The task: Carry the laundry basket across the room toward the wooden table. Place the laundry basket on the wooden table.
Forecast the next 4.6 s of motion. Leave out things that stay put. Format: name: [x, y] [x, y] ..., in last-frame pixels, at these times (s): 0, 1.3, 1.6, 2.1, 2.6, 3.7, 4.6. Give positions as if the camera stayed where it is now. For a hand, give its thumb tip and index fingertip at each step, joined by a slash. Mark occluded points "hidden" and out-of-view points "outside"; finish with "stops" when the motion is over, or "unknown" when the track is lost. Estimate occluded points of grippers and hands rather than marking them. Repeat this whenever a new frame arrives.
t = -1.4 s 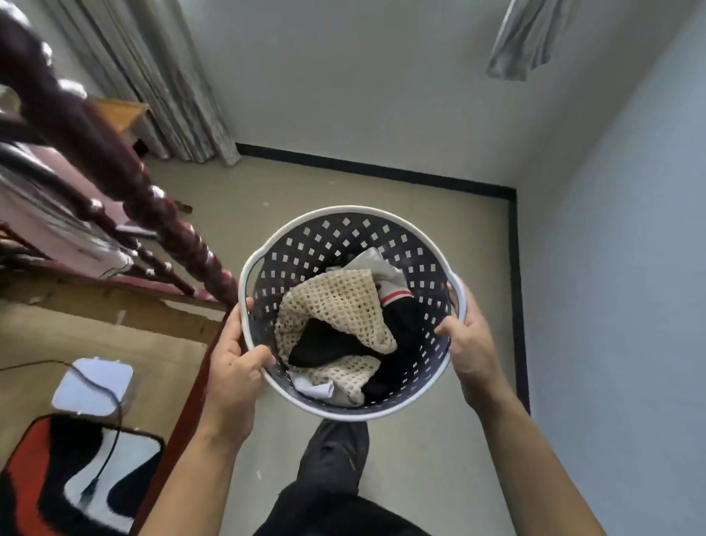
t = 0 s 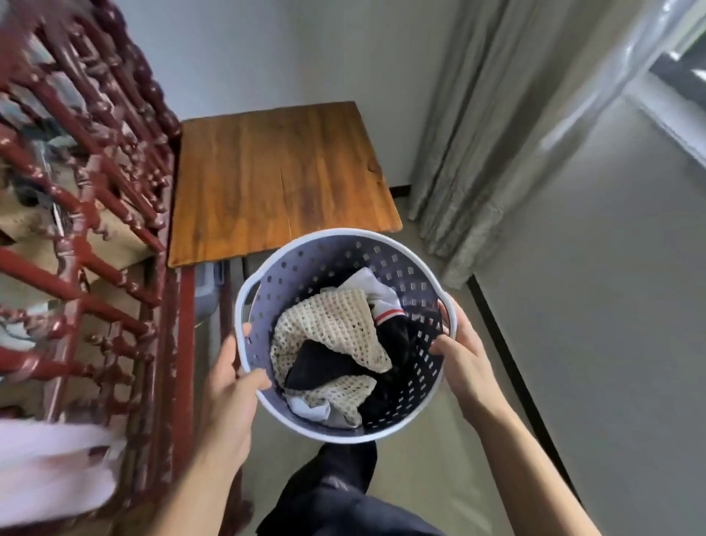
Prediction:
round perforated laundry basket with clothes: [344, 336] [233, 95] [223, 91] [230, 93] [227, 95] [192, 70] [190, 66]
left hand: [266, 379]/[259, 324] [191, 136]/[181, 121] [185, 123]/[185, 103] [190, 119]/[181, 104] [216, 123]/[217, 139] [189, 111]/[174, 126] [195, 95]/[166, 99]
right hand: [433, 352]/[416, 293] [284, 99]/[273, 66] [264, 96]/[266, 80] [276, 105]/[280, 89] [260, 106]/[268, 99] [210, 94]/[230, 99] [223, 85]/[243, 65]

